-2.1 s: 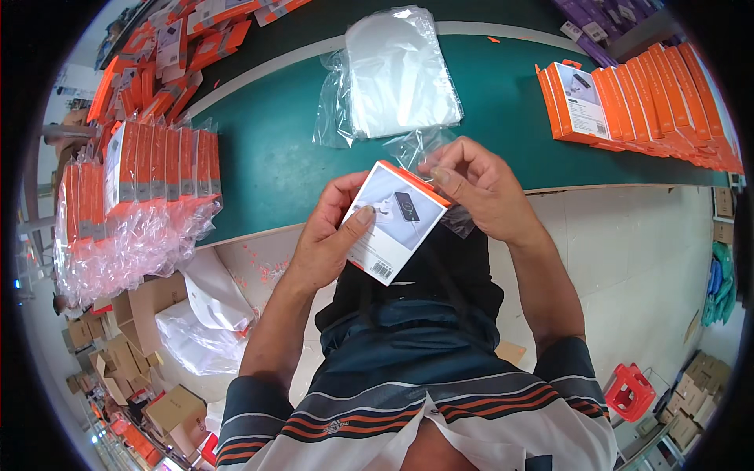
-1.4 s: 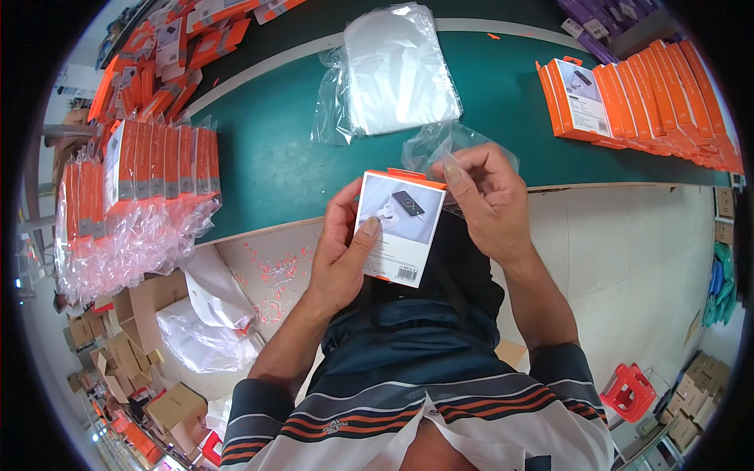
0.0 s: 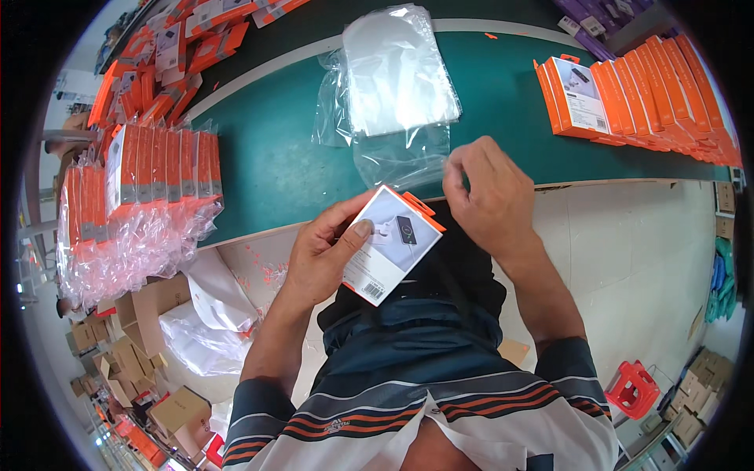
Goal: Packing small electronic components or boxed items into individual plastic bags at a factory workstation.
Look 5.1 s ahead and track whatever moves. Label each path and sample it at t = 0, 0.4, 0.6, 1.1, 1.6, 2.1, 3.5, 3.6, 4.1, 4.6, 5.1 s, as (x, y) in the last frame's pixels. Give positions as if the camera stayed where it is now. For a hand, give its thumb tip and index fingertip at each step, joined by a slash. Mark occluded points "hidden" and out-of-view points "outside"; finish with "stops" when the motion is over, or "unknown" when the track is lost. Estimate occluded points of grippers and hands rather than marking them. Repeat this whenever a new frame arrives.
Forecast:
orange and white product box: (390, 244) (372, 239) (376, 236) (380, 248) (378, 278) (384, 252) (382, 276) (382, 276) (388, 278) (395, 269) (395, 271)
clear plastic bag: (403, 153) (418, 154) (425, 156) (408, 175) (382, 239) (382, 268) (379, 285) (378, 286) (383, 288) (391, 278) (392, 278)
left hand: (368, 224)/(375, 193) (349, 217)/(356, 193) (347, 213)/(355, 192) (355, 239)/(351, 221) (352, 266)/(357, 259) (347, 306)/(348, 304) (379, 237)/(379, 237) (378, 236)/(379, 238) (384, 245)/(385, 246) (384, 293)/(380, 281) (384, 288)/(382, 280)
right hand: (459, 165)/(457, 158) (442, 213)/(443, 211) (432, 230)/(435, 226) (413, 266)/(414, 261) (396, 272)/(398, 268) (412, 307)/(417, 302) (406, 244)/(412, 241) (408, 244)/(414, 241) (410, 242)/(412, 241) (416, 228)/(415, 232) (417, 258)/(415, 247)

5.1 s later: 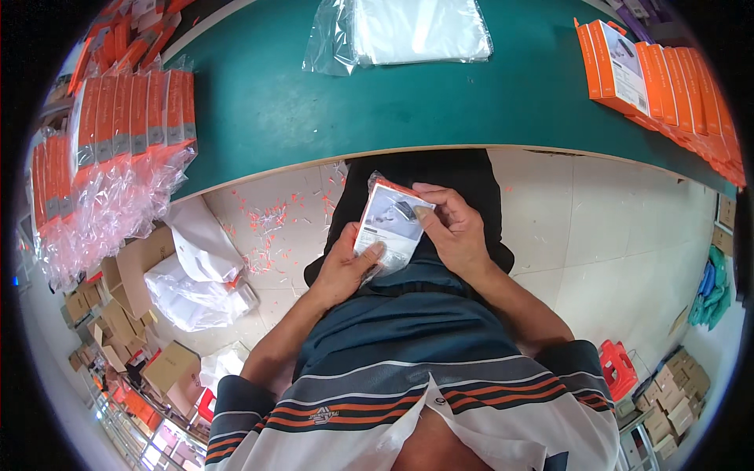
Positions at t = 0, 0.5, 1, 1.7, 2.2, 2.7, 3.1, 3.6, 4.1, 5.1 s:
orange and white product box: (392, 224) (392, 223) (389, 223) (399, 212) (395, 223) (398, 232) (399, 234) (404, 238) (407, 203) (79, 97)
clear plastic bag: (389, 232) (388, 232) (385, 231) (391, 230) (391, 238) (396, 242) (396, 243) (401, 243) (401, 211) (76, 113)
left hand: (379, 243)/(377, 233) (377, 240)/(378, 229) (374, 238)/(375, 230) (361, 258)/(362, 223) (379, 195)/(374, 150) (384, 204)/(378, 173) (388, 209)/(382, 185) (390, 272)/(380, 223) (358, 251)/(358, 221) (86, 105)/(71, 98)
right hand: (419, 212)/(417, 198) (416, 212)/(419, 201) (416, 209)/(418, 199) (427, 204)/(436, 168) (418, 205)/(420, 177) (422, 204)/(420, 187) (422, 204)/(421, 196) (425, 226)/(424, 201) (434, 208)/(446, 159) (439, 128)/(446, 71)

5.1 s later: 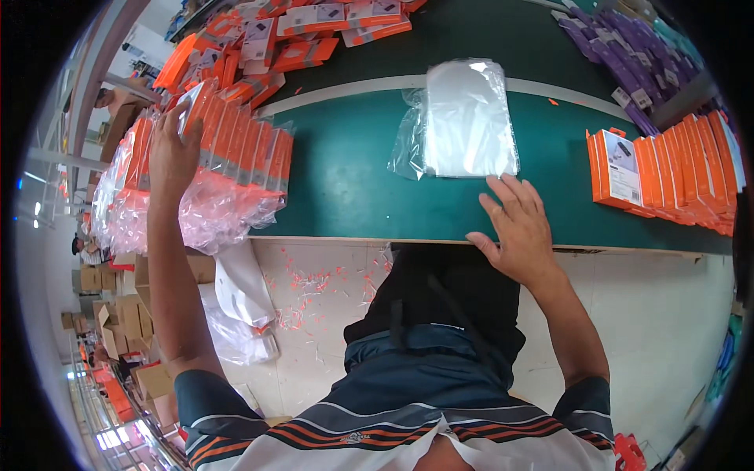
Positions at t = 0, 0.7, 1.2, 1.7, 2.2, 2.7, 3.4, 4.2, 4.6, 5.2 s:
orange and white product box: (196, 108) (185, 124) stops
clear plastic bag: (191, 120) (181, 138) stops
orange and white product box: (620, 168) (620, 168) (620, 168) (620, 168) (620, 168) (609, 157) (458, 232) (450, 251) (448, 240) (434, 237)
clear plastic bag: hidden (469, 123) (473, 125) (472, 135) (479, 132) (487, 129) (475, 138) (470, 149) (476, 153) (466, 168)
left hand: (199, 119)/(184, 102) (445, 200)/(424, 170) (452, 182)/(448, 158) (454, 184)/(460, 165) (464, 184)/(479, 170) (589, 183)/(604, 156) (442, 208)/(436, 166) (446, 239)/(430, 182) (440, 221)/(443, 196) (417, 214)/(422, 194)
right hand: (475, 227)/(485, 183) (483, 178)/(491, 176) (488, 184)/(495, 182) (496, 183)/(506, 182) (523, 166)/(528, 159) (501, 168)/(515, 158) (500, 174)/(510, 178) (496, 174)/(510, 189) (493, 195)/(510, 200) (486, 233)/(493, 234)

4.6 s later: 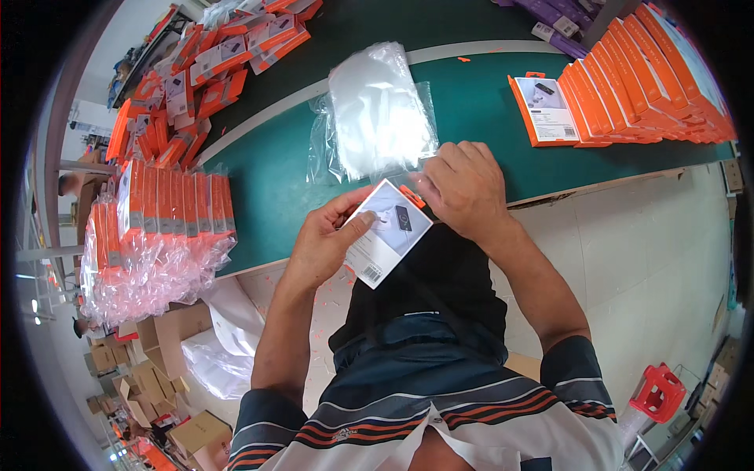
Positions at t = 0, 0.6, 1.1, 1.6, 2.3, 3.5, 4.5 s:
orange and white product box: (384, 233) (369, 234) (373, 252) (391, 296) (389, 286) (393, 291) (403, 293)
clear plastic bag: (386, 139) (382, 157) (398, 193) (394, 261) (381, 300) (388, 299) (397, 301)
left hand: (372, 216)/(373, 190) (348, 216)/(350, 195) (350, 250)/(344, 231) (374, 293)/(378, 292) (384, 278)/(382, 270) (398, 257)/(398, 245) (413, 269)/(406, 232)
right hand: (418, 175)/(435, 176) (421, 216)/(428, 215) (397, 273)/(402, 270) (406, 297)/(410, 292) (391, 355)/(395, 349) (427, 280)/(430, 274) (415, 256)/(418, 253)

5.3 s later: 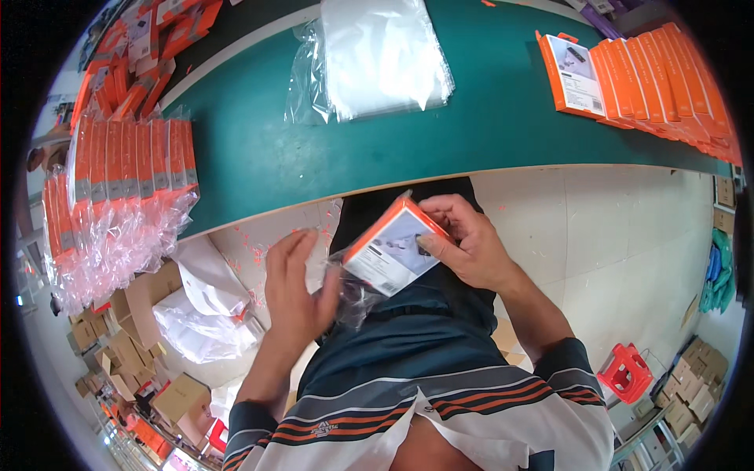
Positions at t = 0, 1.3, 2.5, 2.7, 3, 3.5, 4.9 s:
orange and white product box: (397, 246) (58, 185) stops
clear plastic bag: (379, 264) (57, 203) stops
orange and white product box: (574, 77) (574, 77) (566, 65) (544, 60) (534, 53) (420, 88) (360, 188)
clear plastic bag: hidden (374, 39) (381, 47) (394, 44) (384, 46) (426, 11) (364, 75)
left hand: (335, 270)/(316, 230) (61, 180)/(38, 184) (568, 114)/(589, 86) (525, 93)/(543, 71) (558, 71)/(528, 27) (413, 59)/(407, 23) (337, 162)/(325, 104)
right hand: (418, 242)/(415, 208) (397, 96)/(403, 91) (401, 111)/(406, 96) (404, 96)/(403, 86) (403, 98)/(404, 88) (413, 77)/(434, 74) (424, 126)/(434, 122)

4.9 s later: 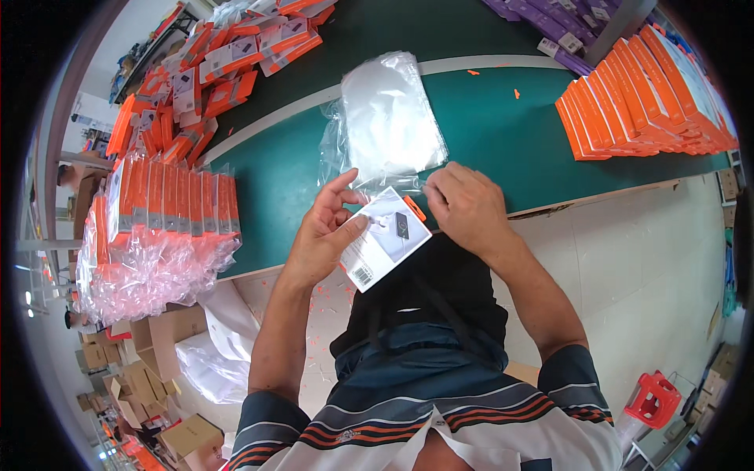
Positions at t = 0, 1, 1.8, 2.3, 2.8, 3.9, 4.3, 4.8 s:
orange and white product box: (383, 239) (363, 238) (385, 279) (390, 305) (387, 308) (395, 313) (408, 307) (400, 294)
clear plastic bag: (383, 147) (358, 160) (381, 224) (381, 280) (382, 322) (394, 323) (403, 317) (392, 307)
left hand: (364, 217)/(354, 171) (340, 221)/(327, 182) (359, 279)/(351, 261) (368, 314)/(371, 314) (360, 316)/(363, 304) (394, 276)/(394, 273) (391, 307)/(390, 286) (358, 333)/(355, 311)
right hand: (431, 186)/(438, 183) (412, 198)/(415, 196) (406, 286)/(411, 285) (407, 307)/(411, 303) (389, 370)/(392, 365) (409, 271)/(413, 266) (428, 276)/(433, 277) (434, 263)/(436, 267)

